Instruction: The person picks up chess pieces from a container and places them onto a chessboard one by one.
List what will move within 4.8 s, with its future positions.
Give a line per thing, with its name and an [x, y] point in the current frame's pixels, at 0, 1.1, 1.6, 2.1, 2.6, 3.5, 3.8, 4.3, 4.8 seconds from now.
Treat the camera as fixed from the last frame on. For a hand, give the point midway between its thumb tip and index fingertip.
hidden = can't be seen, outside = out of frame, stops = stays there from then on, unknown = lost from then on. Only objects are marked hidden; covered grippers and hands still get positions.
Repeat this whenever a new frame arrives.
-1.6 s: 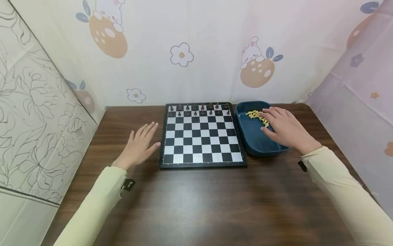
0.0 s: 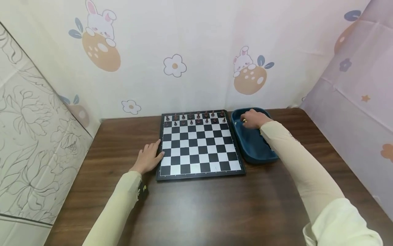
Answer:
cream chess pawn: [235, 124] [238, 124] [239, 125] [242, 124] [246, 124] [244, 131] [243, 134] [236, 141] [233, 151]
right hand: [248, 122] [246, 125] [247, 125] [249, 125] [254, 124] [253, 131] [250, 132] [244, 140] [239, 151]

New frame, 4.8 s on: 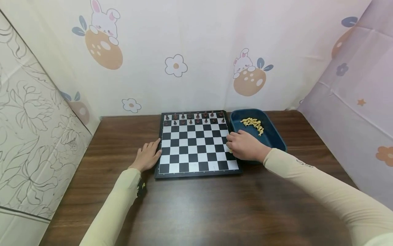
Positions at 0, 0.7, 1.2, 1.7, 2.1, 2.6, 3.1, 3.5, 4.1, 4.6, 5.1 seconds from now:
right hand: [237, 151] [235, 153] [237, 149] [245, 140] [253, 136] [262, 131] stops

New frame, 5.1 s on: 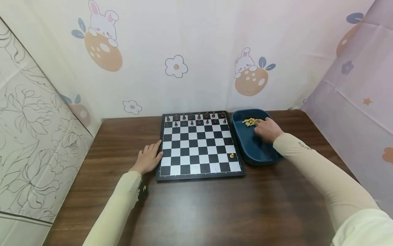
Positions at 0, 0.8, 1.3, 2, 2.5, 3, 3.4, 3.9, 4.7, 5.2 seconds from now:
cream chess rook: hidden [259, 137] [253, 144] [238, 158] [235, 164] stops
right hand: [266, 134] [265, 137] [259, 141] [244, 159] [240, 165] [240, 165] [243, 160] [260, 135] [270, 131] [269, 132]

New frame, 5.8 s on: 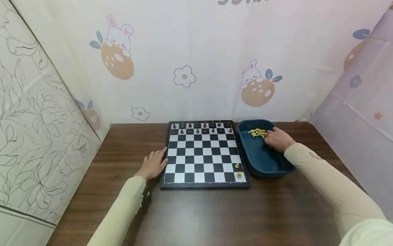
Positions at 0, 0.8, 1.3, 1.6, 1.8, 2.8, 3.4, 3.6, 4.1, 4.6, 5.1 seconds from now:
cream chess pawn: [269, 145] [268, 146] [267, 145] [265, 145] [261, 146] [242, 152] hidden hidden hidden [228, 165] [227, 167]
right hand: [276, 144] [277, 146] [277, 145] [274, 145] [270, 146] [251, 152] [236, 163] [235, 164] [233, 166] [232, 166] [249, 149]

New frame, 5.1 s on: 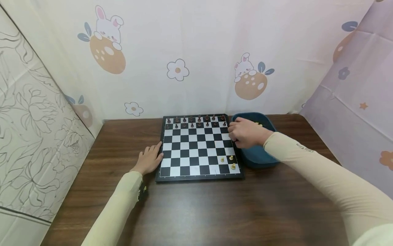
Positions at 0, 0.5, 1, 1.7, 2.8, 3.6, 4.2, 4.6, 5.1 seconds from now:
cream chess rook: hidden hidden hidden hidden hidden [255, 137] [238, 138] [222, 142] [196, 147]
right hand: [244, 142] [262, 131] [266, 135] [266, 135] [266, 136] [261, 137] [244, 138] [227, 142] [200, 147]

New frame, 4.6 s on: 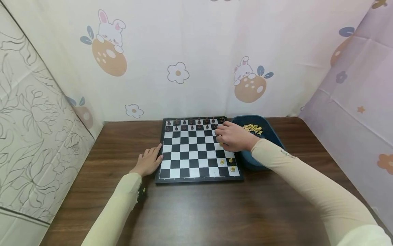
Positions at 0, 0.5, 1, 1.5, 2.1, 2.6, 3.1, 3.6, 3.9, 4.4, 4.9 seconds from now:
cream chess rook: [222, 144] [196, 149] [180, 156] [165, 169] [165, 172] stops
right hand: [226, 144] [200, 149] [183, 158] [169, 168] [171, 170] [184, 155] [212, 145] [237, 141] [251, 137] [265, 134] [266, 134]

